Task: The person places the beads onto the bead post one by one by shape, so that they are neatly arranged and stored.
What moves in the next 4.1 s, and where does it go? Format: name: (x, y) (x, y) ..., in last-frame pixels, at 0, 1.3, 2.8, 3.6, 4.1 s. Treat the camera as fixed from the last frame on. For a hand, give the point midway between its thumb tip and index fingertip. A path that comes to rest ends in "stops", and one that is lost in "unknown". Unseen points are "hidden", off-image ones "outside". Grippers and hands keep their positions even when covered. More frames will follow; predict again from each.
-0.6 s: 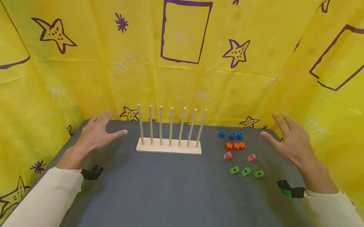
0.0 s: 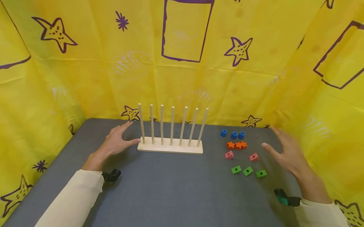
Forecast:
green wooden bead: (261, 174) (261, 174) (257, 151) (230, 125) (189, 105)
left hand: (132, 131) (141, 141) unknown
right hand: (268, 136) (262, 167) (256, 153) (230, 124) (187, 103)

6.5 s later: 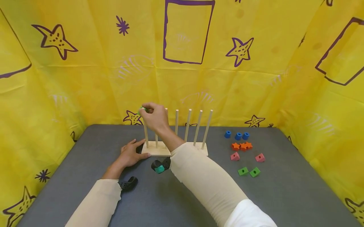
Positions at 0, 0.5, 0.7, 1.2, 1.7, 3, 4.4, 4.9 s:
green wooden bead: (142, 110) (144, 116) (145, 117) (145, 126) (146, 135) (146, 146) stops
right hand: (137, 108) (139, 111) (140, 113) (141, 125) (142, 134) (146, 141) (214, 123) (252, 133)

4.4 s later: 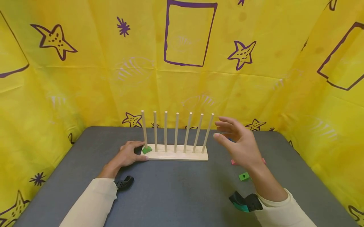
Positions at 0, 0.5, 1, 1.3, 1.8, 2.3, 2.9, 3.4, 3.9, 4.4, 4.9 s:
green wooden bead: (256, 177) (256, 177) (256, 177) (256, 177) (256, 177) (258, 176) (265, 168) (266, 166) (252, 151) (230, 133) (196, 112)
right hand: (216, 127) (254, 137) (264, 157) (262, 164) (256, 174) (258, 172) (263, 167) (260, 164) (252, 151) (230, 132) (196, 112)

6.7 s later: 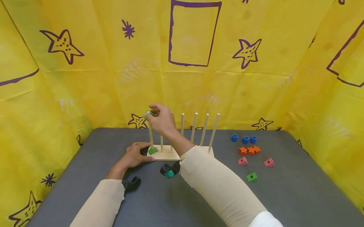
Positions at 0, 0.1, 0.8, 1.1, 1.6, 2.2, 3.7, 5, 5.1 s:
green wooden bead: (148, 114) (149, 115) (150, 124) (150, 129) (150, 137) (151, 144) (152, 148) stops
right hand: (143, 110) (144, 110) (147, 118) (147, 125) (148, 133) (149, 139) (159, 133) (234, 142) (241, 143)

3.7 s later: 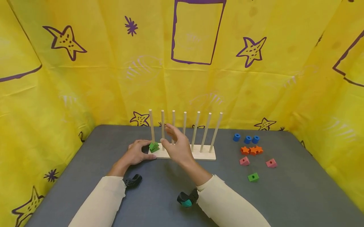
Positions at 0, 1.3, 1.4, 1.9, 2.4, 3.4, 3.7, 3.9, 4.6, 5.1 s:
green wooden bead: (253, 177) (253, 177) (253, 177) (253, 177) (253, 177) (258, 175) (258, 172) (257, 174) (252, 160) (238, 137)
right hand: (161, 131) (236, 141) (243, 143) (259, 156) (256, 170) (256, 170) (255, 171) (255, 170) (252, 157) (237, 137)

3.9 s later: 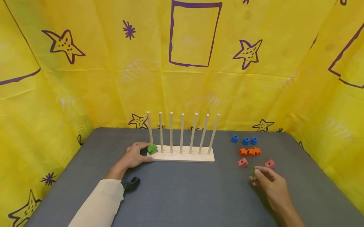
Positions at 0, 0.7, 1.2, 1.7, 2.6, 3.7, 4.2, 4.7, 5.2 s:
green wooden bead: (254, 175) (249, 161) (234, 138) (209, 115) (155, 98) (145, 114) (147, 118) (148, 124) (149, 132)
right hand: (253, 171) (250, 158) (234, 138) (209, 114) (152, 94) (141, 108) (143, 113) (146, 120) (147, 127)

